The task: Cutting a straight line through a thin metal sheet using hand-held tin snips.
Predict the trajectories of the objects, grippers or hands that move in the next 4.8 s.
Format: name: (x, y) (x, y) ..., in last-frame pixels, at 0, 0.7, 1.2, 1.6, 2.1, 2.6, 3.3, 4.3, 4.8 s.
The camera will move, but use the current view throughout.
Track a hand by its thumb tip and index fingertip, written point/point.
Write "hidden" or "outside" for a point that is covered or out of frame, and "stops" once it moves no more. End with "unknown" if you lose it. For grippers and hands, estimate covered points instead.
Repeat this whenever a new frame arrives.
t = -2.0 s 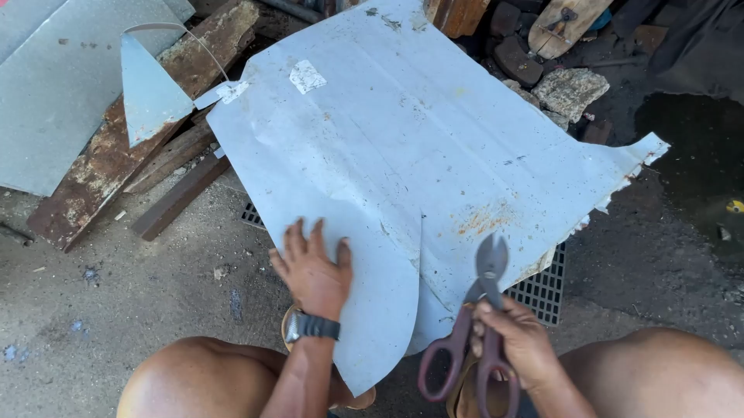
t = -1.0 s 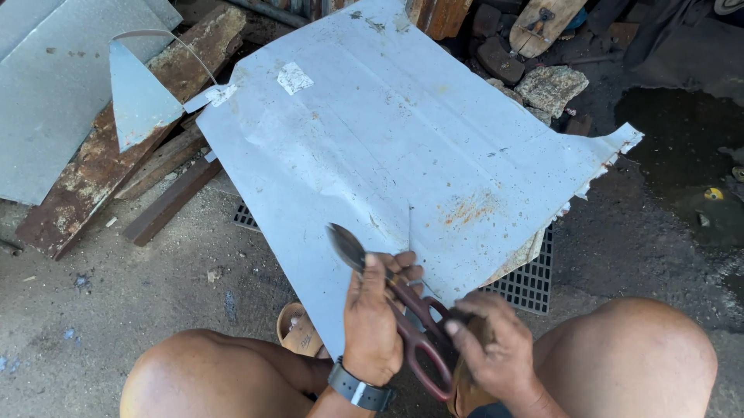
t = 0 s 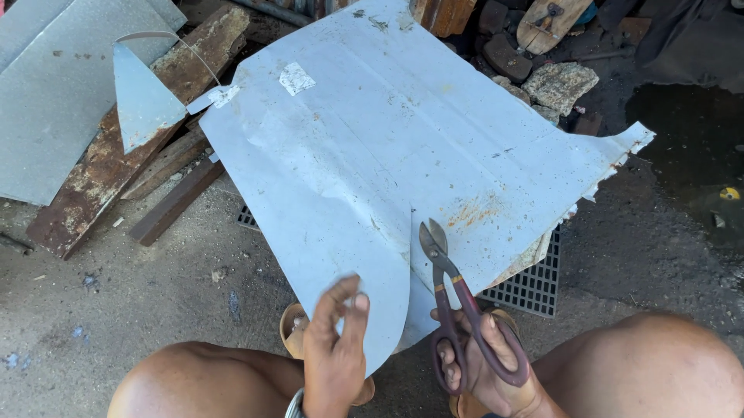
tin snips with maroon handles: (457, 300) (458, 294) (455, 288) (450, 284) (451, 283) (442, 295) (441, 315) (443, 319) (459, 302)
left hand: (360, 300)/(358, 281) (395, 339)/(417, 338) (376, 339)/(399, 333) (385, 338)/(411, 334) (384, 336)/(415, 336) (379, 335)/(408, 334) (380, 333)/(404, 332) (384, 333)/(405, 311) (381, 338)/(409, 316)
right hand: (487, 317)/(443, 308) (499, 297)/(431, 307) (489, 295)/(433, 290) (487, 294)/(429, 288) (491, 296)/(424, 292) (479, 299)/(417, 299) (471, 315)/(427, 304) (460, 320)/(421, 315) (492, 315)/(444, 298)

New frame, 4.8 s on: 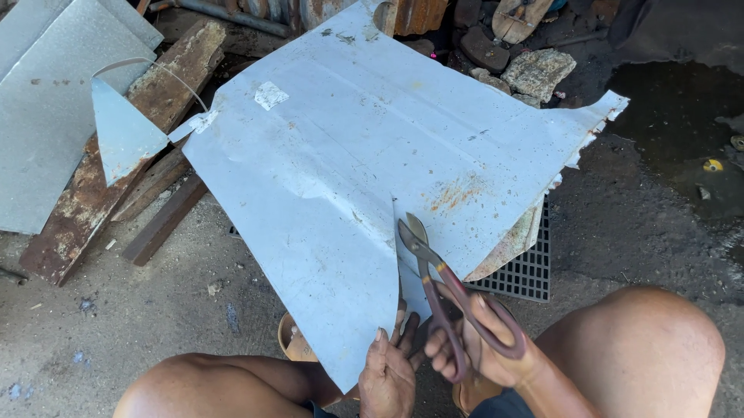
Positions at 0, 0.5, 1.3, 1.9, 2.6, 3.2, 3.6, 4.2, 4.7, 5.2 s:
tin snips with maroon handles: (444, 290) (444, 280) (441, 270) (436, 278) (424, 256) (417, 255) (419, 257) stops
left hand: (373, 332)/(401, 309) (376, 330)/(395, 307) (375, 328)/(400, 302) (373, 327)/(393, 299) (384, 333)/(399, 323) (392, 350)/(386, 324) (375, 322)/(404, 328) (410, 321)/(391, 314) (462, 294)/(420, 283) (482, 296)/(416, 291)
right hand: (476, 300)/(431, 288) (485, 276)/(422, 280) (477, 271)/(418, 276) (470, 276)/(415, 276) (446, 261)/(411, 258) (431, 270)/(416, 251) (432, 269)/(414, 256) (432, 269)/(415, 251) (431, 267)/(422, 265) (437, 274)/(424, 263)

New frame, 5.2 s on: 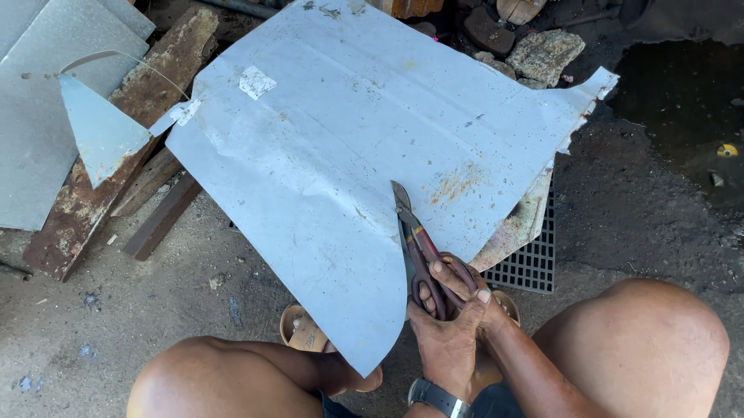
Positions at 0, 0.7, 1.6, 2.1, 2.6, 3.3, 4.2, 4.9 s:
tin snips with maroon handles: (422, 252) (414, 253) (408, 256) (408, 252) (403, 252) (405, 246) (403, 248) (395, 247)
left hand: (482, 293)/(415, 286) (462, 300)/(423, 288) (365, 308)/(385, 300) (369, 314)/(391, 310) (373, 336)/(359, 305) (380, 345)/(369, 311) (379, 335)/(376, 307) (341, 318)/(367, 337)
right hand: (437, 269)/(423, 256) (441, 260)/(411, 275) (439, 264)/(406, 271) (441, 261)/(406, 266) (428, 268)/(409, 260) (430, 255)/(404, 257) (432, 235)/(401, 257) (415, 258)/(395, 258)

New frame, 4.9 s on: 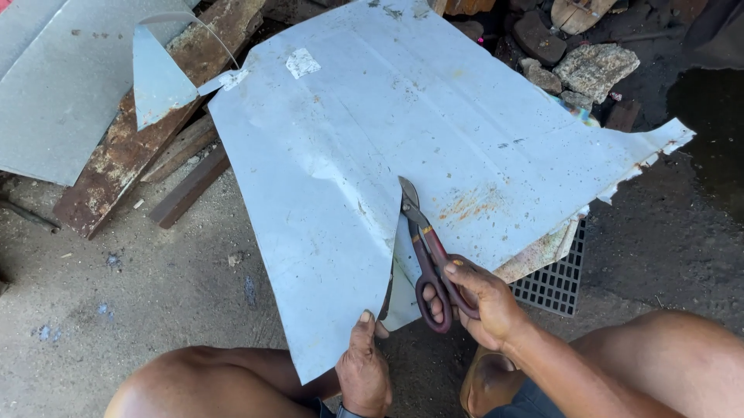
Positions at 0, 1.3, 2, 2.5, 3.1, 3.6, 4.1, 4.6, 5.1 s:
tin snips with maroon handles: (429, 253) (406, 277) (414, 275) (417, 274) (412, 268) (420, 254) stops
large pale blue metal sheet with rust spots: (403, 156) (409, 170) (415, 164) (416, 165) (415, 164) stops
left hand: (363, 317)/(387, 339) (344, 303)/(368, 292) (374, 299)/(399, 290) (377, 287)/(407, 325) (351, 279)/(376, 266) (344, 283)/(363, 269) (342, 287)/(345, 275) (397, 282)/(391, 272) (477, 293)/(400, 270)
right hand: (449, 268)/(426, 264) (430, 307)/(405, 289) (434, 299)/(413, 293) (436, 294)/(412, 292) (423, 302)/(409, 282) (437, 269)/(406, 261) (432, 275)/(411, 259) (427, 275)/(408, 272) (430, 274)/(413, 264)

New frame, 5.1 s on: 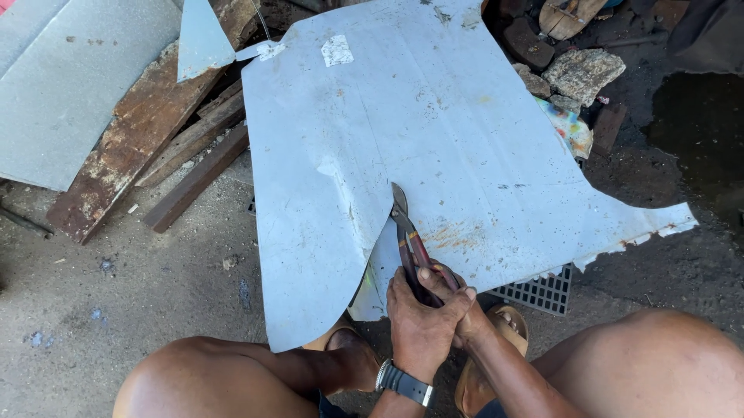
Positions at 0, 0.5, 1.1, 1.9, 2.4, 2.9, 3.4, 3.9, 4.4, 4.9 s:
left hand: (469, 290)/(394, 269) (468, 293)/(414, 266) (321, 290)/(329, 285) (337, 276)/(376, 260) (342, 265)/(359, 258) (347, 266)/(362, 261) (409, 277)/(394, 272) (453, 286)/(421, 270) (446, 290)/(396, 260) (370, 272)/(377, 277)
right hand: (423, 272)/(406, 264) (455, 253)/(426, 272) (435, 269)/(409, 273) (429, 269)/(405, 280) (431, 291)/(404, 276) (428, 264)/(412, 257) (417, 269)/(418, 276) (445, 264)/(428, 274) (446, 265)/(422, 268) (433, 264)/(402, 267)

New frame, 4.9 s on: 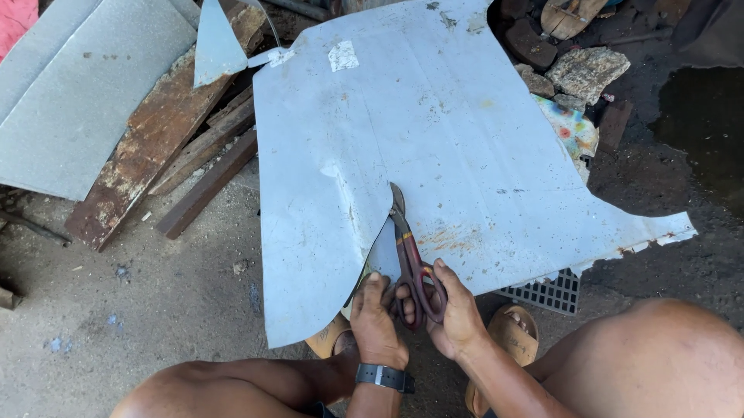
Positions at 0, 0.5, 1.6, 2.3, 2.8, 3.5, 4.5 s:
left hand: (376, 273)/(383, 278) (345, 261)/(373, 251) (341, 269)/(343, 263) (343, 271)/(353, 257) (342, 275)/(364, 257) (447, 275)/(416, 263) (385, 270)/(392, 267)
right hand: (438, 264)/(407, 267) (444, 272)/(405, 277) (448, 271)/(407, 276) (418, 268)/(404, 254) (407, 271)/(405, 275) (417, 274)/(407, 264) (442, 252)/(402, 273)

